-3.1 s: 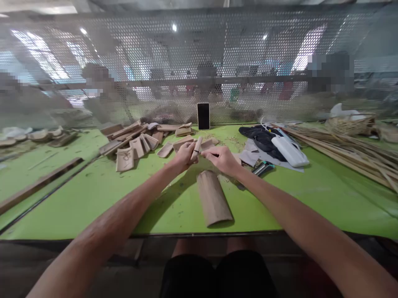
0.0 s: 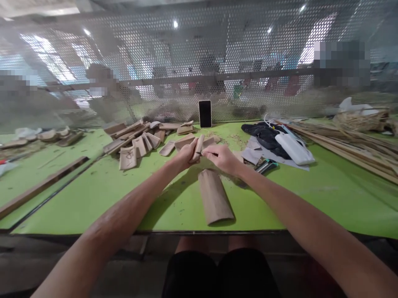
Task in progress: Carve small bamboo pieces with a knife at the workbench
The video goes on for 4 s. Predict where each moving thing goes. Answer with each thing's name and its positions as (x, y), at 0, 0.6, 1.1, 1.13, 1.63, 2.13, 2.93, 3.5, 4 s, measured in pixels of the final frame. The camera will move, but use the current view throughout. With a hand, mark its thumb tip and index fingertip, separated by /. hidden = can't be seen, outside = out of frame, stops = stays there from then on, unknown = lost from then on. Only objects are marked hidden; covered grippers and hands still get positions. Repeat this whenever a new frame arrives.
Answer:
wooden-handled carving knife: (207, 154) (211, 150) (209, 149) (210, 149) (213, 147) (216, 146) (211, 150) stops
right hand: (205, 154)/(199, 157) (206, 147)/(202, 149) (205, 143)/(206, 153) (206, 142)/(206, 152) (211, 144)/(208, 146) (213, 141)/(216, 149) (209, 145)/(208, 153) (208, 153)/(202, 154) (207, 151)/(216, 160)

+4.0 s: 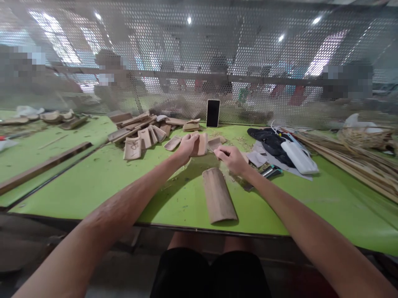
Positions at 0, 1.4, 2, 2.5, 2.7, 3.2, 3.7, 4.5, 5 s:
small curved bamboo piece: hidden (206, 150) (209, 155) (211, 159) stops
wooden-handled carving knife: (219, 151) (220, 147) (223, 146) (227, 141) (226, 143) (226, 143) (225, 145) (225, 145) (229, 143)
right hand: (215, 151)/(222, 161) (219, 150)/(216, 146) (229, 141)/(227, 138) (220, 146)/(225, 146) (219, 149)/(222, 148) (219, 148)/(222, 150) (220, 149)/(222, 152) (219, 149)/(223, 153) (222, 147)/(226, 151)

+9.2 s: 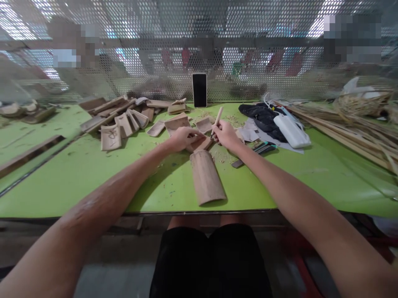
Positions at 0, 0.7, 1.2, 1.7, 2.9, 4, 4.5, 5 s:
left hand: (199, 137)/(205, 138) (196, 133)/(198, 134) (199, 130)/(198, 132) (197, 130)/(198, 131) (195, 132)/(199, 132) (194, 134)/(200, 133) stops
right hand: (211, 125)/(214, 129) (212, 123)/(215, 126) (212, 124)/(213, 126) (209, 126)/(212, 126) (214, 116)/(215, 122) (204, 135)/(206, 128) (206, 130)/(208, 126) (207, 129)/(209, 126)

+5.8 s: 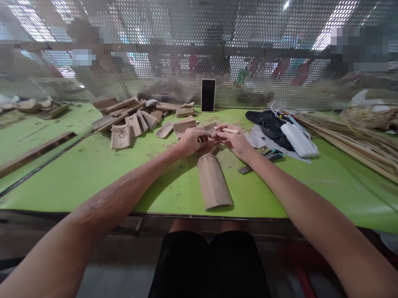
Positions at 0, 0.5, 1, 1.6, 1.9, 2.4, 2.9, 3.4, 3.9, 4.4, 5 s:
left hand: (209, 141)/(213, 137) (209, 140)/(211, 138) (211, 139)/(213, 140) (212, 140)/(214, 143) (211, 142)/(212, 145) (213, 143)/(211, 146) (211, 142)/(211, 143) (209, 142)/(210, 142) (213, 138)/(211, 135) (214, 133)/(211, 133) (212, 133)/(210, 134)
right hand: (216, 133)/(217, 130) (222, 130)/(221, 126) (216, 135)/(216, 132) (216, 139)/(215, 133) (215, 141)/(215, 133) (216, 142)/(214, 132) (216, 142)/(214, 132) (216, 143)/(213, 134) (215, 143)/(212, 132) (211, 141)/(211, 134) (212, 137)/(214, 131)

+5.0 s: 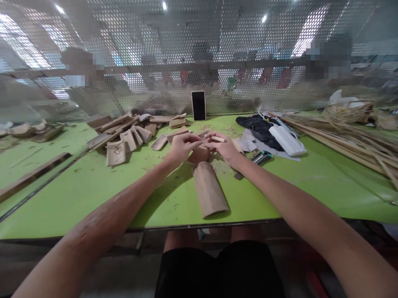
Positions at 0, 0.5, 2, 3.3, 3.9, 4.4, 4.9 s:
left hand: (203, 142)/(202, 142) (203, 146)/(204, 147) (207, 151)/(203, 152) (205, 143)/(200, 141) (208, 151)/(204, 146) (210, 154)/(204, 153) (207, 145)/(201, 148)

